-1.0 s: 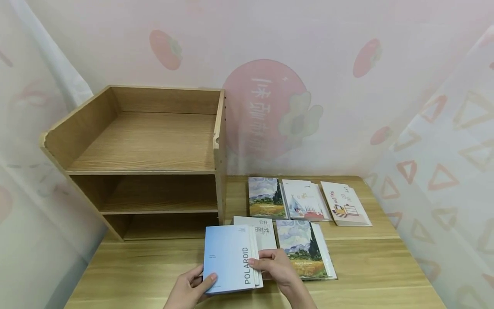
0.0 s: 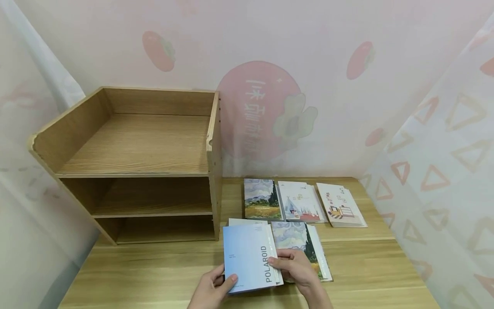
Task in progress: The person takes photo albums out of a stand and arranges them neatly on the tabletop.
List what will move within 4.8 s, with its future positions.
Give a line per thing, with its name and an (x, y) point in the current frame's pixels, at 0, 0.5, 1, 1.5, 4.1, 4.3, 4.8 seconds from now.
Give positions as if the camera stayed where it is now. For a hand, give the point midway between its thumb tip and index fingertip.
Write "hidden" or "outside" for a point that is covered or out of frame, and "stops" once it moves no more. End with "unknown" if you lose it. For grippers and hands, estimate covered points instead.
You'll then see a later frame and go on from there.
blue Polaroid photo album: (251, 257) (269, 253) (282, 256) (297, 257) (351, 255) stops
left hand: (229, 267) (249, 263) (261, 266) (278, 268) unknown
right hand: (260, 255) (279, 253) (290, 257) (305, 260) (361, 262) stops

